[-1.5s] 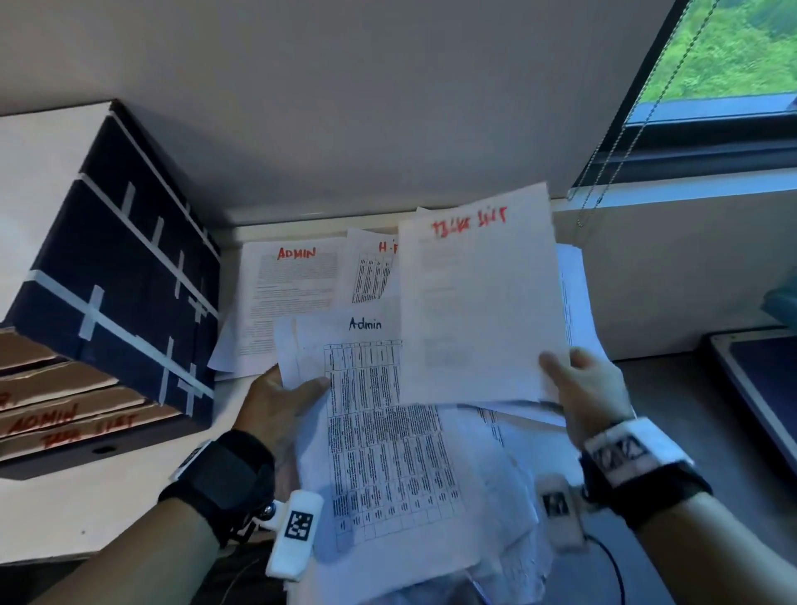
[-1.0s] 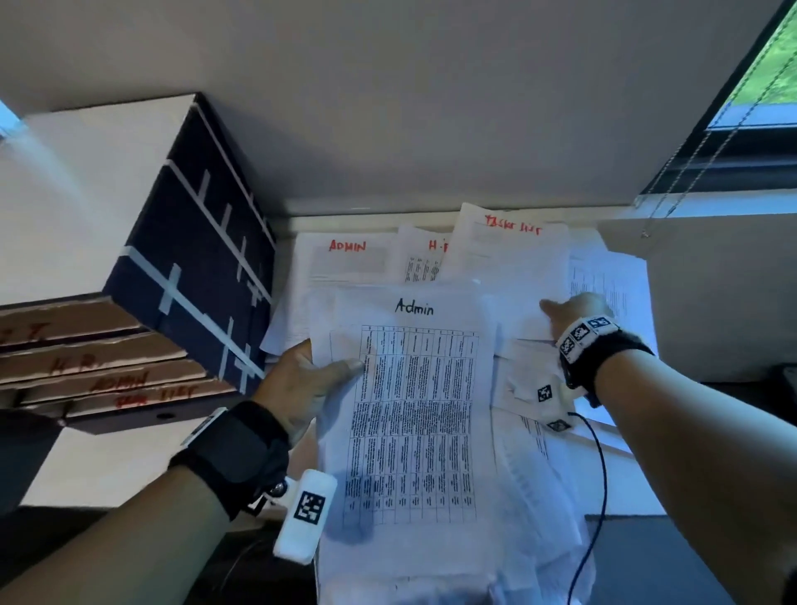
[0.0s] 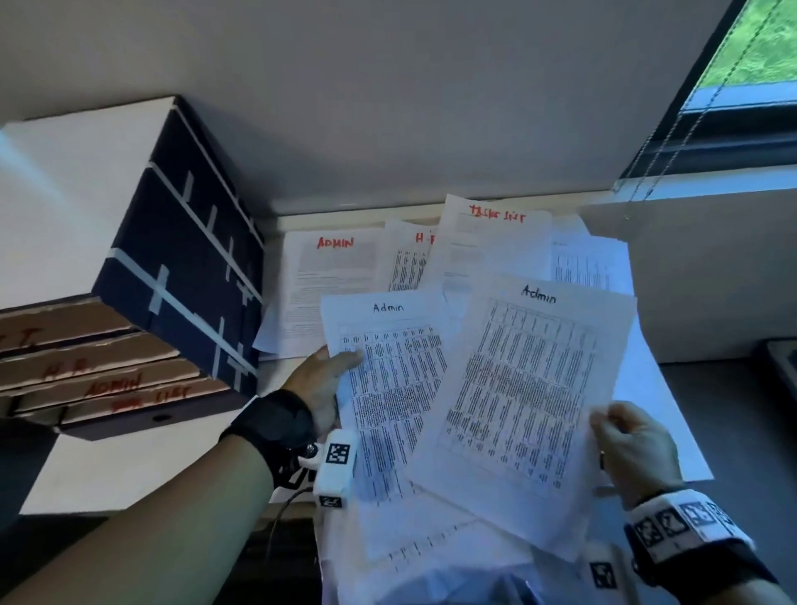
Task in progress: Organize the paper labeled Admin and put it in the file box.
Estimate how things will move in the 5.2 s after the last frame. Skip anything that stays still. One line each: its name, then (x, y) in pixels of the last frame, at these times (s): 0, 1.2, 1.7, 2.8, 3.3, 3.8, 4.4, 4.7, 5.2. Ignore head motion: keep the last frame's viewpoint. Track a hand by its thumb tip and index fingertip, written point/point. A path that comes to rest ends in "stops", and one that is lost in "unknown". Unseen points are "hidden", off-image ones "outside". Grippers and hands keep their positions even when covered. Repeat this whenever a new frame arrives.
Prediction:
Admin table sheets with black heading: (467, 402) (462, 359) (588, 276) (560, 302) stops
Tasks List sheet with table: hidden hidden (432, 467) (411, 478) (436, 376) (464, 259) (443, 391) (436, 405) (492, 404)
left hand: (369, 361)/(375, 354) (406, 348)/(405, 343) (422, 379)/(417, 369) (366, 432)/(378, 400) unknown
right hand: (588, 416)/(592, 418) (501, 400)/(507, 386) (632, 343)/(626, 345) (458, 467)/(494, 452) unknown

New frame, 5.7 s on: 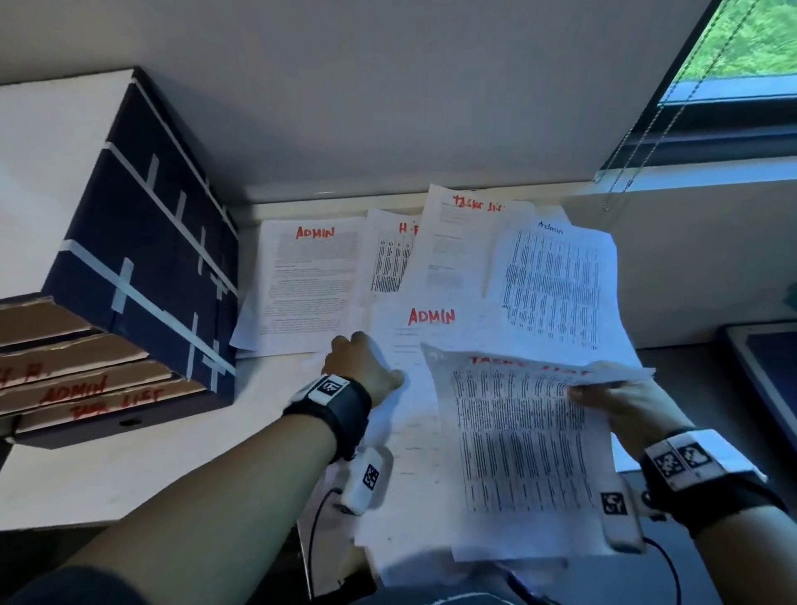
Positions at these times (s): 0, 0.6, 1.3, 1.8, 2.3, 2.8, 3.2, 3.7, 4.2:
Tasks List sheet with table: (523, 449) (512, 366) (486, 267) (478, 259) (474, 251) stops
ADMIN form sheets with red heading: (411, 424) (421, 447) (454, 431) (423, 427) (418, 404) (429, 419) (432, 419) (446, 428) (451, 427)
left hand: (405, 374)/(366, 349) (394, 368)/(376, 340) (380, 372)/(373, 366) (346, 383)/(348, 374) (341, 368)/(334, 370) (359, 352)/(334, 334) (362, 354)/(359, 368) (378, 361)/(357, 361) (363, 350)/(357, 354)
right hand: (558, 392)/(560, 375) (558, 364)/(566, 344) (557, 318)/(544, 314) (550, 284)/(556, 283) (464, 353)/(470, 339) (475, 356)/(470, 346) (469, 353)/(467, 347) (496, 338)/(505, 351) (512, 333)/(504, 335)

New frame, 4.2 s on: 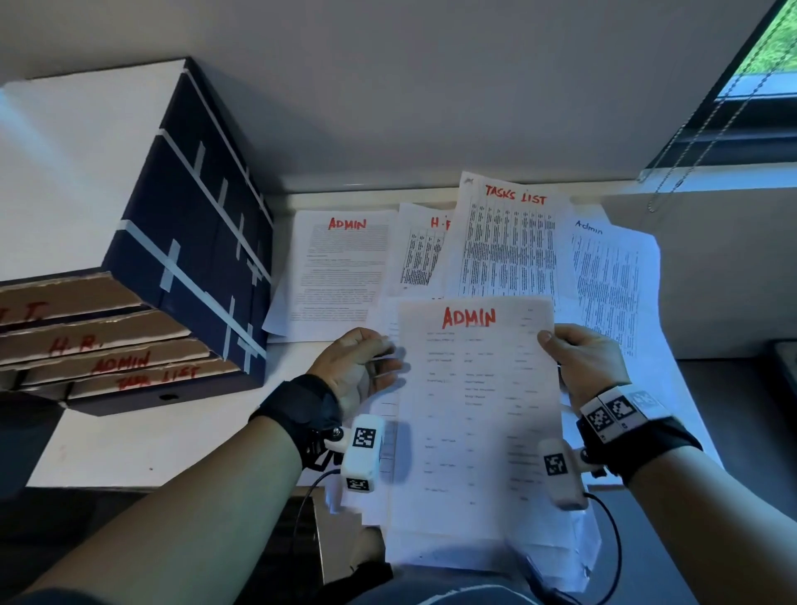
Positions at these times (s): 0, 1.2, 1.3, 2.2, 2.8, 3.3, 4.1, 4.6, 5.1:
ADMIN form sheets with red heading: (476, 424) (474, 417) (475, 418) (475, 433) (489, 438) (462, 416) (461, 420) (461, 442) (470, 440)
left hand: (391, 342)/(385, 346) (389, 326)/(391, 324) (394, 328)/(397, 327) (389, 340)/(396, 332) (401, 342)/(411, 345) (405, 337)/(377, 356) (399, 349)/(405, 335) (491, 348)/(484, 348) (489, 350)/(486, 338)
right hand: (544, 334)/(535, 335) (550, 335)/(548, 335) (552, 335)/(549, 333) (560, 363)/(567, 361) (555, 360)/(550, 353) (524, 327)/(537, 316) (527, 328)/(526, 327) (489, 333)/(485, 333) (479, 355)/(484, 328)

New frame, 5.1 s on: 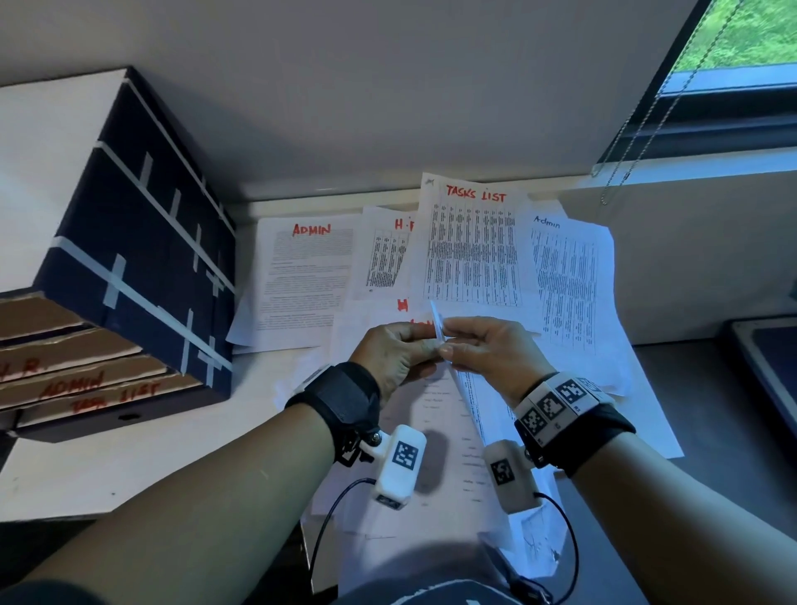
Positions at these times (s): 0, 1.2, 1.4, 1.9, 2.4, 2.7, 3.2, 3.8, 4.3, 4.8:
ADMIN form sheets with red heading: (436, 437) (400, 429) (388, 459) (400, 448) (426, 497) (422, 479) (405, 451) (519, 399) (515, 418) (471, 433)
ADMIN sheet with ruled lines: hidden hidden hidden (383, 324) (383, 324) (383, 324) (383, 324) (378, 414) (378, 419) (405, 349)
left hand: (449, 347)/(447, 335) (349, 401)/(351, 372) (329, 433)/(337, 422) (346, 398)/(344, 364) (351, 453)/(359, 440) (344, 444)/(347, 429) (354, 384)/(333, 343) (379, 319)/(374, 300) (361, 331)/(372, 328) (380, 292)/(363, 301)
right hand: (441, 353)/(446, 326) (485, 396)/(461, 371) (489, 331)/(507, 329) (466, 376)/(480, 358) (433, 348)/(432, 309) (437, 368)/(439, 317) (469, 349)/(472, 344) (553, 393)/(555, 380) (551, 415)/(545, 380) (522, 392)/(524, 349)

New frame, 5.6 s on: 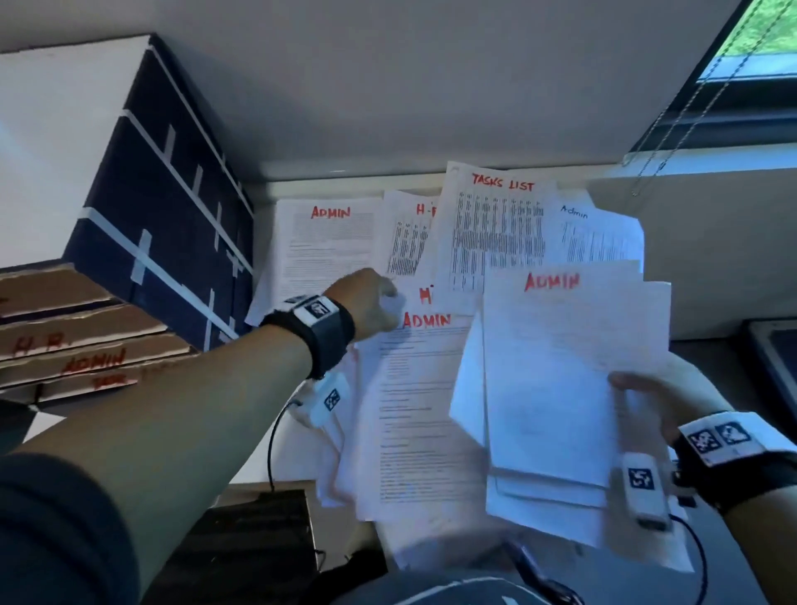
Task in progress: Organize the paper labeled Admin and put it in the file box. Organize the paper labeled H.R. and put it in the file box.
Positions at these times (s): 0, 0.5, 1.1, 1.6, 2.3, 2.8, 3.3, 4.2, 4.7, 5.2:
ADMIN form sheets with red heading: (573, 399) (581, 373) (560, 412) (454, 362) (464, 281) (525, 280) (579, 291) (579, 298) stops
ADMIN sheet with paragraphs: (421, 418) (418, 429) (421, 363) hidden hidden hidden hidden hidden hidden hidden
H.R. sheets with red heading: (425, 297) (425, 297) (425, 297) (425, 297) (425, 297) (425, 297) (450, 388) (426, 368) (428, 392) (407, 376)
left hand: (398, 320)/(391, 296) (379, 328)/(379, 319) (359, 292)/(341, 303) (376, 297)/(389, 319) (372, 307)/(359, 263) (423, 305)/(428, 298) (405, 410)/(372, 369) (387, 373)/(356, 368) (359, 380)/(349, 390) (333, 383)/(315, 384)
right hand: (603, 380)/(611, 363) (626, 374)/(617, 347) (558, 349)/(556, 361) (505, 342)/(507, 325) (529, 308)/(565, 263) (564, 342)/(564, 336) (620, 315)/(649, 321) (495, 387)/(502, 387) (491, 412)/(505, 414) (471, 370)/(490, 384)

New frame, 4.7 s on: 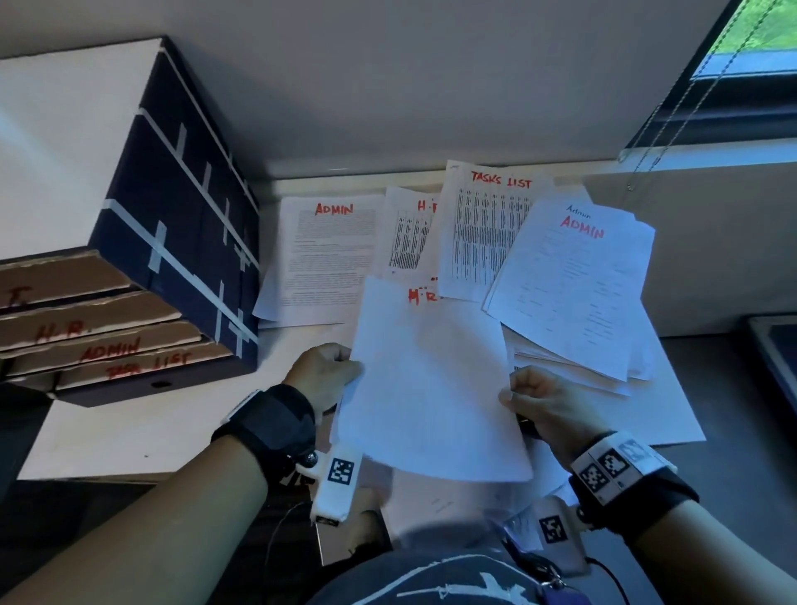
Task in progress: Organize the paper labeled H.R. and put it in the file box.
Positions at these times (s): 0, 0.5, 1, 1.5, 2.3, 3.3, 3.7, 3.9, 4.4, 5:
H.R. sheets with red heading: (430, 380) (408, 364) (411, 363) (434, 384) (444, 350) (559, 295) (540, 371) (521, 402) (504, 431) (549, 454)
H.R. form sheet with columns: hidden hidden hidden hidden hidden (447, 388) (422, 382) (415, 397) (409, 404) (438, 388)
left hand: (363, 368)/(354, 378) (338, 371)/(321, 372) (338, 372)/(335, 373) (362, 364)/(361, 363) (377, 321)/(367, 331) (359, 334)/(357, 333) (404, 364)/(362, 340) (398, 362)/(366, 342) (409, 322)/(389, 287) (362, 342)/(354, 335)
right hand: (491, 397)/(504, 399) (471, 357)/(489, 370) (484, 366)/(472, 374) (523, 367)/(521, 362) (515, 339)/(508, 345) (604, 331)/(606, 333) (595, 355)/(593, 346) (580, 371)/(577, 360) (564, 394)/(570, 388) (555, 392)/(561, 392)

